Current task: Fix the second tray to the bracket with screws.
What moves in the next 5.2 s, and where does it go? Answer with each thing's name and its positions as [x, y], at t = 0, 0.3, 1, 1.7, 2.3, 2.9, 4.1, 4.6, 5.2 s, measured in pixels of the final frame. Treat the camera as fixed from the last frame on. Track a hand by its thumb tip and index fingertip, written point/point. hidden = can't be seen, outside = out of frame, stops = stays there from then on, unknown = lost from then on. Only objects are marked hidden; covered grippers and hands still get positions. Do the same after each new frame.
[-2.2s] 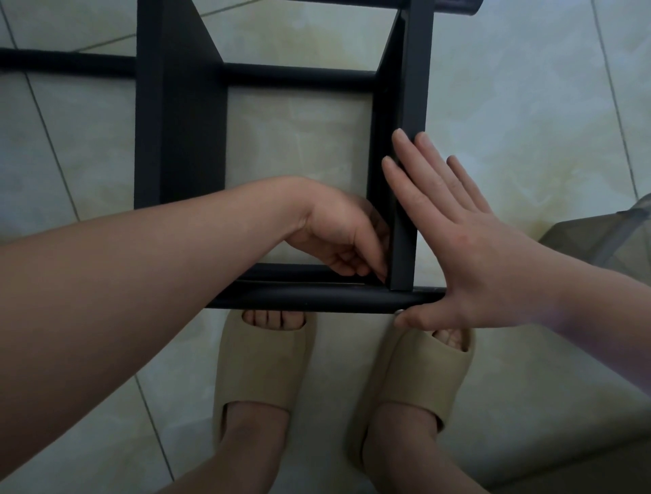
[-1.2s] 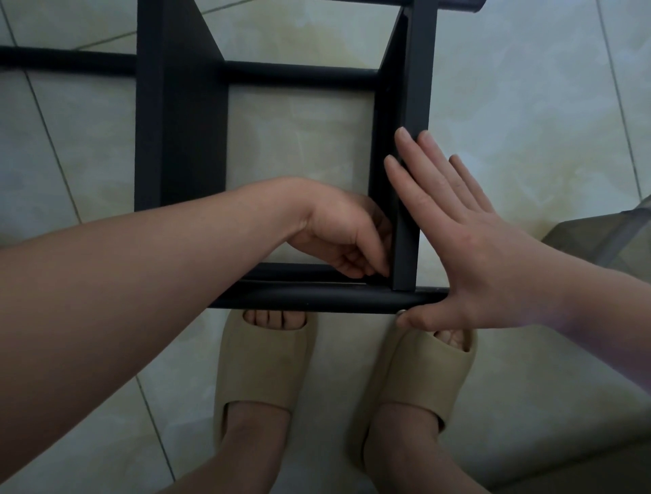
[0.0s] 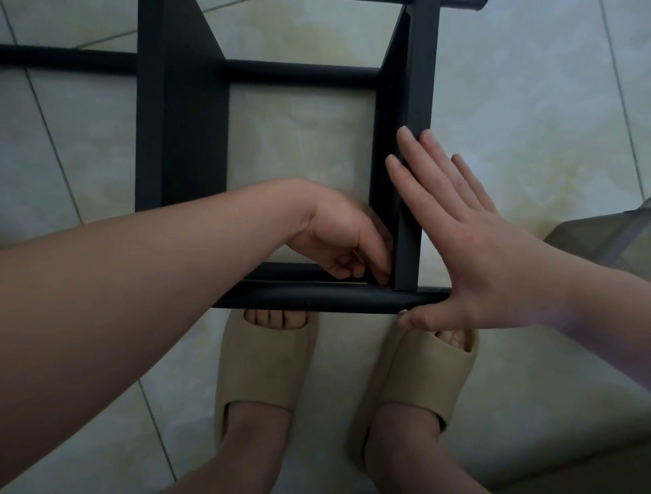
black metal rack with trays: [192, 130] [192, 130] [191, 130] [191, 130] [192, 130] [191, 130] [198, 119] [203, 84] [110, 124]
left hand: [380, 279]/[389, 276] [380, 277]/[389, 274] [380, 272]/[389, 270] [380, 279]/[388, 272] [379, 279]/[385, 277] [378, 279]/[388, 270] [366, 280]/[356, 284] [328, 263]/[323, 223] [300, 27]/[299, 47]
right hand: [392, 316]/[388, 160] [393, 316]/[389, 159] [392, 316]/[388, 160] [392, 315]/[388, 160] [392, 316]/[389, 158] [394, 317]/[389, 159] [393, 324]/[391, 159] [465, 332]/[460, 159] [503, 285]/outside

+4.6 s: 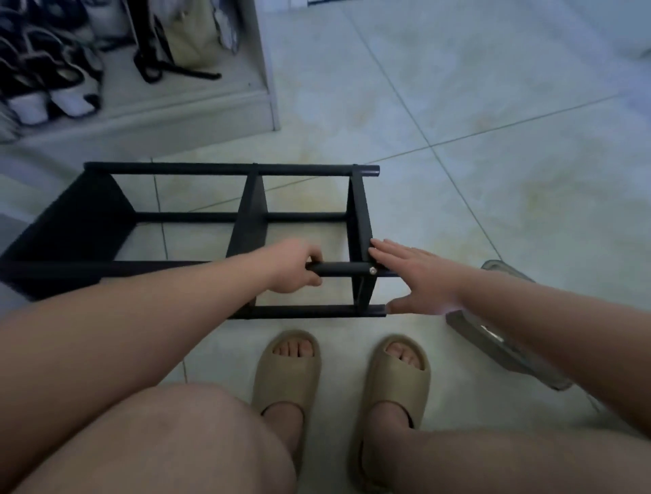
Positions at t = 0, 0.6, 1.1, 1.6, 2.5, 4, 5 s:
black metal rack with trays: [247, 224] [196, 246] [226, 237] [232, 230] [232, 230] [227, 216] [229, 199]
small silver screw: hidden hidden hidden hidden hidden [455, 214] [380, 234]
left hand: [324, 281]/[322, 269] [316, 213]/[315, 215] [296, 160]/[298, 162] [334, 201]/[320, 159] [481, 290]/[468, 262] [368, 230]/[376, 236] [372, 211]/[362, 233]
right hand: [381, 305]/[369, 242] [357, 253]/[373, 192] [332, 185]/[350, 151] [369, 198]/[386, 155] [508, 312]/[509, 291] [475, 233]/[454, 240] [395, 239]/[397, 237]

